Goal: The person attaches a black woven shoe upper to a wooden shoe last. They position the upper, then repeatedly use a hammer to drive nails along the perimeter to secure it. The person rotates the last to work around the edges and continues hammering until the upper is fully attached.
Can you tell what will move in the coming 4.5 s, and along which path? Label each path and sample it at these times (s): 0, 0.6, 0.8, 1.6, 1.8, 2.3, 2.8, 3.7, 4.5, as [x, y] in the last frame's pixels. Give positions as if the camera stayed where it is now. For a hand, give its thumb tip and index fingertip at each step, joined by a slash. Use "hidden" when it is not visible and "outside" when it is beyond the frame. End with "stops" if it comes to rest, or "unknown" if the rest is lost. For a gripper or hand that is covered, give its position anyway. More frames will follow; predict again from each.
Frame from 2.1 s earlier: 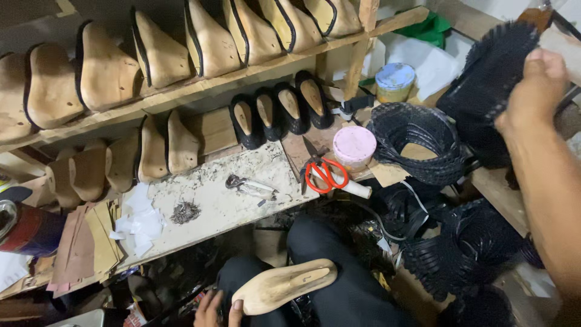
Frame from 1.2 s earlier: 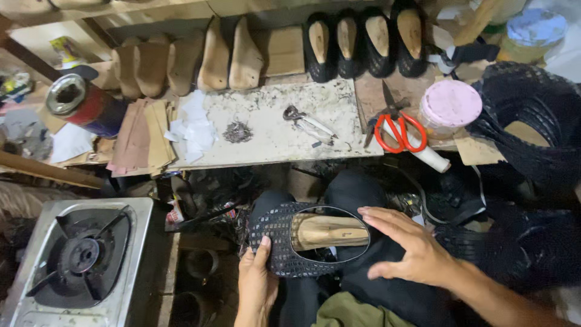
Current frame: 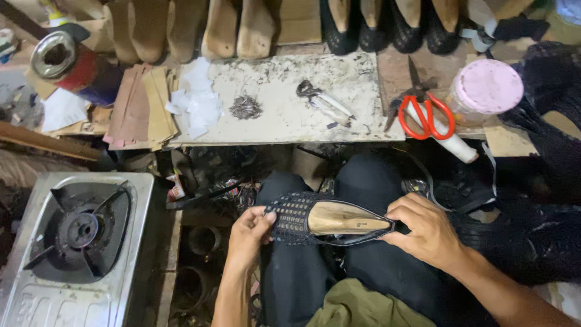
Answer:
black woven shoe upper: [309, 221] [302, 210] [304, 210] [290, 208] [290, 208] [290, 208] [315, 221] [380, 258] [372, 262]
wooden shoe last: [331, 219] [336, 208] [337, 205] [329, 216] stops
small white paper piece: hidden hidden hidden [218, 120] [252, 163] [322, 214] [410, 210] [415, 236] [411, 234]
left hand: [273, 215]/[271, 215] [283, 199]/[280, 205] [288, 198]/[284, 204] [277, 189]/[267, 179] [230, 193]/[247, 175] [319, 234]/[320, 229] [285, 219]/[269, 209] [329, 252]/[319, 251] [324, 259]/[314, 256]
right hand: [384, 238]/[392, 218] [335, 169]/[334, 158] [248, 132]/[251, 125] [221, 113]/[227, 120] [265, 158]/[263, 158] [341, 215]/[334, 196] [427, 216]/[426, 207] [422, 239]/[431, 242] [420, 235]/[429, 237]

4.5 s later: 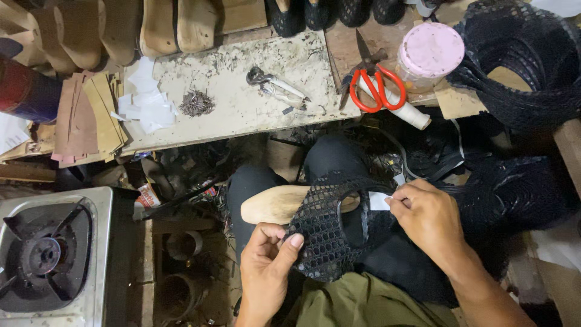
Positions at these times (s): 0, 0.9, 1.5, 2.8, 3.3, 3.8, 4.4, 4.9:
black woven shoe upper: [332, 232] [271, 215] [276, 212] [286, 223] [290, 229] [288, 244] [302, 241] [304, 225]
wooden shoe last: [289, 204] [289, 204] [297, 205] [291, 241] [295, 252] [292, 269] [308, 264] [316, 246]
small white paper piece: [380, 201] [354, 203] [352, 211] hidden [334, 253] [327, 284] [351, 269] [378, 239]
left hand: [298, 239]/[288, 238] [234, 214]/[233, 216] [235, 213]/[232, 215] [207, 257]/[215, 253] [209, 262]/[213, 258] [209, 264]/[214, 258] [220, 259]/[222, 259] [227, 254]/[230, 256]
right hand: [389, 200]/[397, 201] [358, 201]/[358, 191] [354, 212]/[352, 194] [347, 241]/[342, 200] [340, 264]/[336, 223] [353, 275]/[340, 249] [356, 275]/[349, 238] [380, 241]/[364, 203]

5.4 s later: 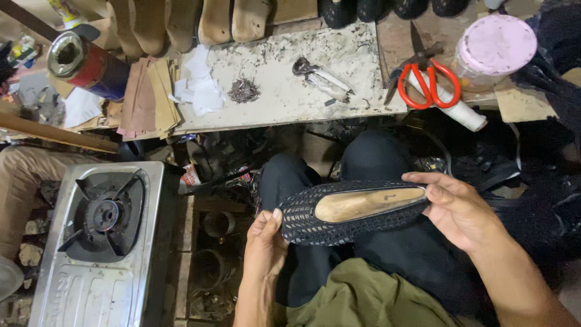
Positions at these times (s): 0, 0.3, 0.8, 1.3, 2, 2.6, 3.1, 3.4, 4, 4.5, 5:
black woven shoe upper: [327, 223] [336, 219] [344, 214] [353, 220] [349, 212] [307, 187] [305, 192] [326, 217] [354, 223] [344, 227] [373, 234]
wooden shoe last: [354, 206] [360, 201] [374, 197] [371, 193] [335, 217] [309, 186] [306, 192] [319, 223] [341, 229] [353, 239] [362, 241]
metal lasting pincers with white handles: [322, 79] [322, 79] [322, 79] [322, 79] [322, 79] [322, 79] [322, 79] [322, 79] [335, 63] [379, 214] [389, 212]
left hand: [276, 212]/[275, 223] [280, 215]/[279, 222] [304, 228]/[303, 238] [319, 240]/[317, 239] [318, 170]/[323, 165] [266, 154]/[275, 150] [261, 165]/[270, 160] [292, 182]/[296, 178] [331, 194]/[333, 180] [348, 205]/[349, 186] [358, 213]/[357, 183]
right hand: [434, 186]/[409, 178] [445, 162]/[417, 167] [351, 244]/[351, 225] [368, 232]/[368, 201] [330, 180]/[322, 172] [365, 199]/[355, 168] [349, 243]/[358, 198] [374, 188]/[373, 176] [335, 64]/[337, 58] [392, 224]/[381, 222] [386, 221]/[391, 213]

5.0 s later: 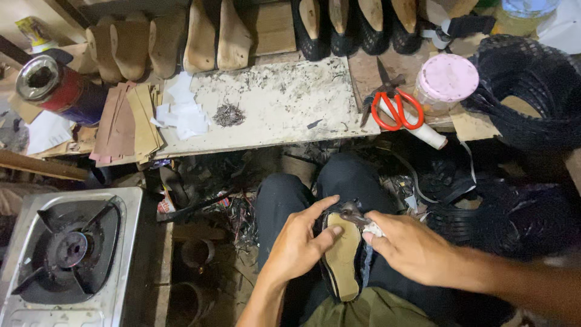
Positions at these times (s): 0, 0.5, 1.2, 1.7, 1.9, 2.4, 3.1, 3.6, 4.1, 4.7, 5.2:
black woven shoe upper: [352, 247] [356, 253] [340, 249] [338, 239] [319, 237] [313, 222] [306, 238] [304, 218] [328, 259] [325, 267] [330, 274]
wooden shoe last: [343, 254] [346, 258] [332, 259] [328, 251] [313, 243] [323, 203] [297, 213] [297, 228] [335, 288] [334, 296] [340, 299]
small white paper piece: hidden hidden hidden hidden hidden [385, 209] [309, 218] [319, 278] hidden hidden hidden
metal lasting pincers with white handles: [366, 224] [372, 233] [346, 236] [357, 258] [380, 295] [389, 287] stops
left hand: [338, 227]/[334, 200] [338, 224]/[344, 205] [321, 235]/[322, 205] [313, 232]/[311, 204] [295, 220]/[289, 195] [249, 221]/[261, 193] [275, 211]/[299, 204] [269, 219]/[295, 210] [312, 292]/[322, 255] [295, 278]/[293, 282] [306, 273]/[329, 254]
right hand: [363, 234]/[367, 227] [373, 246]/[380, 247] [344, 245]/[354, 248] [366, 270]/[371, 270] [383, 284]/[383, 271] [361, 238]/[357, 210] [332, 264]/[317, 241] [352, 288]/[336, 292] [363, 264]/[357, 255] [364, 264]/[366, 262] [367, 264]/[366, 261]

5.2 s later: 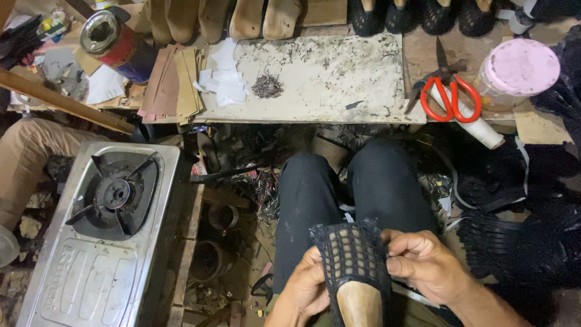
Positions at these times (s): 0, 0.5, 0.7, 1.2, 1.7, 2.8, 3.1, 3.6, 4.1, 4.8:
black woven shoe upper: [350, 268] [354, 266] [341, 229] [370, 195] [350, 208] [351, 203] [353, 200] [351, 199] [373, 168] [348, 173]
wooden shoe last: [357, 295] [359, 293] [350, 239] [359, 201] [349, 212] [351, 206] [352, 203] [347, 202] [369, 174] [344, 168]
metal lasting pincers with white handles: [413, 294] [413, 294] [401, 285] [422, 231] [423, 208] [442, 189] [428, 198] [405, 205] [441, 209] [332, 234]
left hand: [327, 262]/[353, 247] [320, 260]/[372, 247] [335, 234]/[338, 203] [380, 219]/[372, 193] [383, 218]/[375, 201] [379, 216]/[373, 196] [380, 216]/[373, 196] [381, 214]/[369, 197] [382, 175]/[367, 152] [312, 214]/[306, 198]
right hand: [393, 266]/[392, 263] [394, 257]/[383, 252] [387, 266]/[396, 248] [417, 250]/[408, 234] [410, 206]/[406, 208] [419, 203]/[420, 199] [406, 207]/[405, 212] [397, 208]/[400, 217] [421, 211]/[407, 208] [343, 234]/[335, 222]

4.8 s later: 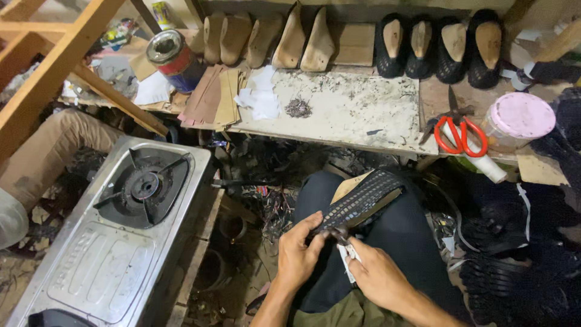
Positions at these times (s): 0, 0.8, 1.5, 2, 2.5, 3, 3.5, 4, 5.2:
black woven shoe upper: [360, 200] [361, 201] [362, 198] [354, 198] [371, 241] [360, 242] [369, 253] [392, 264] [381, 242]
wooden shoe last: [358, 194] [359, 197] [365, 205] [357, 210] [380, 229] [373, 232] [368, 257] [394, 269] [376, 244]
metal lasting pincers with white handles: [346, 252] [352, 242] [349, 236] [391, 232] [451, 239] [441, 263] [417, 256] [424, 256] [334, 116]
left hand: [323, 235]/[319, 218] [328, 232]/[326, 213] [326, 223]/[333, 200] [325, 229]/[323, 208] [317, 221]/[317, 192] [317, 218]/[322, 198] [372, 235]/[364, 210] [400, 258]/[397, 215] [381, 234]/[381, 208]
right hand: [351, 258]/[343, 246] [361, 258]/[357, 235] [351, 243]/[355, 238] [388, 236]/[389, 235] [416, 252]/[422, 231] [407, 264]/[412, 248] [415, 268]/[404, 261] [438, 273]/[418, 257] [349, 127]/[342, 123]

